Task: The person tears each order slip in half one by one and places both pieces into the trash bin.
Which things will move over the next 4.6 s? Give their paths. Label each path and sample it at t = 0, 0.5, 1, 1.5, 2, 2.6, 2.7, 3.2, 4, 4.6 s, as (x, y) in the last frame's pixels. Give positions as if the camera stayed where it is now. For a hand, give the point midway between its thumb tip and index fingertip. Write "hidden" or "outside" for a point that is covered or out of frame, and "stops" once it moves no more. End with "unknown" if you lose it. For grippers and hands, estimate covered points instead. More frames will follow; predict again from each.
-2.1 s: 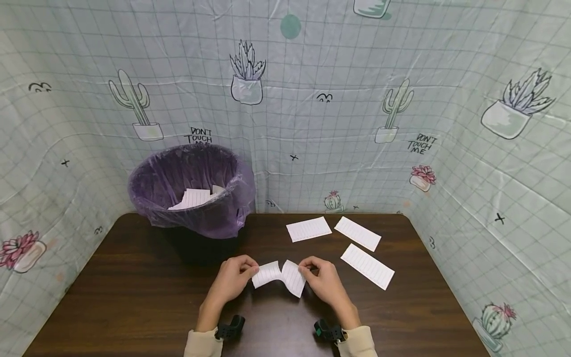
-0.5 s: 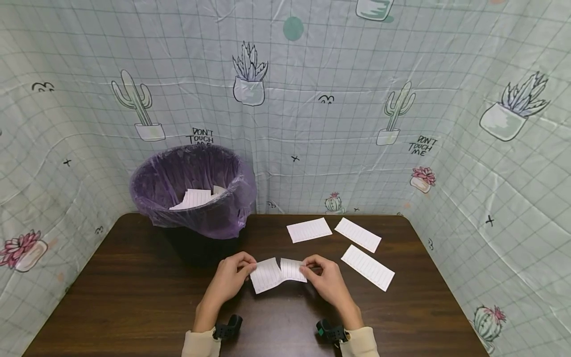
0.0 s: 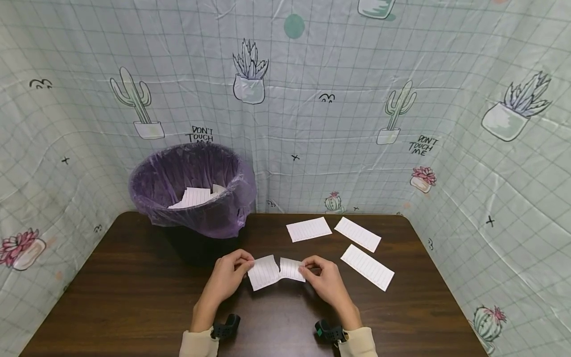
white lined paper slip: (275, 272) (277, 276) (278, 270) (262, 277) (261, 273) (259, 274) (258, 273) (250, 272) (235, 257) (211, 236)
white lined paper half-slip: hidden hidden hidden (298, 267) (299, 265) (297, 266) (297, 266) (293, 259) (283, 240) (268, 214)
left hand: (256, 261) (260, 266) (259, 267) (257, 265) (255, 263) (253, 261) (253, 262) (244, 262) (228, 245) (203, 223)
right hand: (302, 266) (304, 264) (308, 263) (311, 261) (311, 260) (310, 258) (310, 259) (306, 254) (297, 234) (285, 207)

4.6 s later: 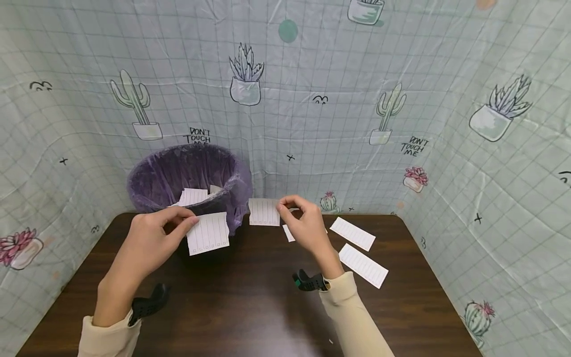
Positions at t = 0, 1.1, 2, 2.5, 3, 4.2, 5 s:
white lined paper slip: (208, 233) (174, 183) (167, 178) (165, 182) (165, 189) hidden hidden
white lined paper half-slip: (264, 212) (224, 172) (212, 157) (210, 159) (210, 164) (207, 178) hidden
left hand: (201, 220) (161, 178) (157, 166) (163, 169) (168, 176) (168, 175) (207, 193)
right hand: (280, 205) (244, 166) (228, 151) (225, 154) (224, 159) (226, 162) (268, 171)

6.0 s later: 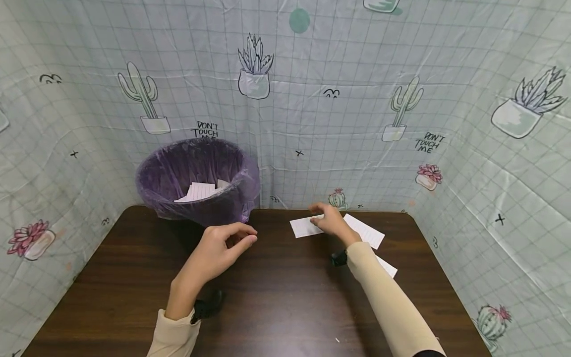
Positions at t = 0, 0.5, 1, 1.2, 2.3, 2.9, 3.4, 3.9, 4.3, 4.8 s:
white lined paper slip: (310, 226) (310, 226) (308, 228) (307, 230) (306, 235) (305, 237) (297, 256) (284, 274) (284, 278) (282, 278)
left hand: (259, 237) (266, 245) (272, 254) (275, 256) (280, 262) (278, 261) (276, 259) (279, 257) (283, 261) (283, 265)
right hand: (312, 214) (316, 217) (313, 223) (313, 224) (313, 230) (313, 229) (305, 245) (292, 262) (288, 264) (286, 265)

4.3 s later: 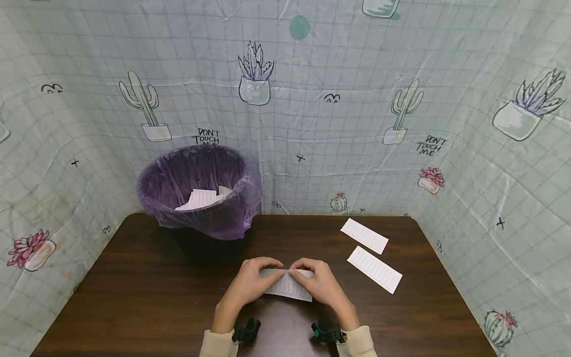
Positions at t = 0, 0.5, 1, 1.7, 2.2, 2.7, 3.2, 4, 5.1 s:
left hand: (286, 267) (286, 271) (284, 268) (286, 269) (287, 270) (286, 271) (283, 267) (268, 261) (265, 265)
right hand: (291, 270) (289, 272) (287, 270) (290, 271) (289, 271) (289, 272) (292, 266) (304, 262) (305, 264)

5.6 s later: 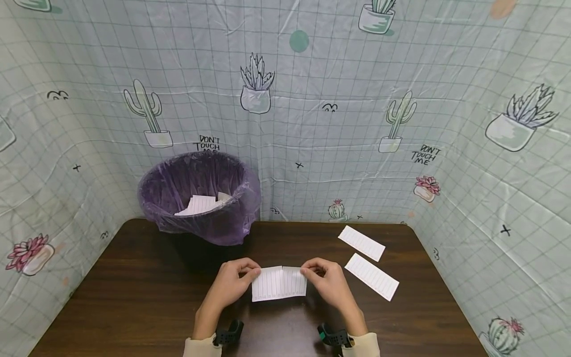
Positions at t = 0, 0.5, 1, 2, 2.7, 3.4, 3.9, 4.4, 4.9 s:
white lined paper slip: (279, 283) (280, 276) (283, 279) (282, 273) (282, 271) stops
right hand: (303, 269) (305, 267) (306, 262) (307, 264) (310, 263) stops

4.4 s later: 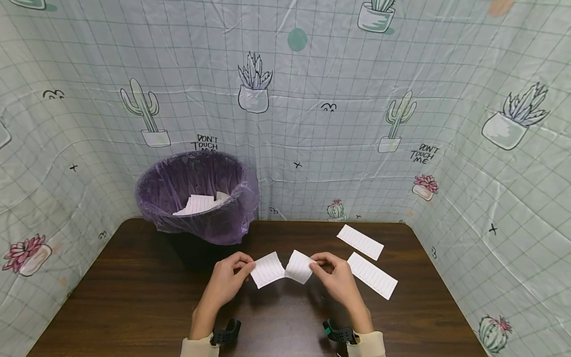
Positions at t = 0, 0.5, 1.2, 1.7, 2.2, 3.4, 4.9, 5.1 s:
white lined paper slip: (281, 269) (281, 268) (281, 268) (282, 268) (266, 268) (260, 272) (235, 274) (234, 278)
white lined paper half-slip: hidden hidden hidden hidden (301, 267) (304, 263) (292, 252) (289, 246)
left hand: (257, 264) (256, 263) (256, 263) (256, 263) (255, 263) (253, 264) (233, 261) (229, 264)
right hand: (312, 261) (312, 261) (313, 261) (313, 261) (315, 260) (318, 255) (303, 241) (300, 235)

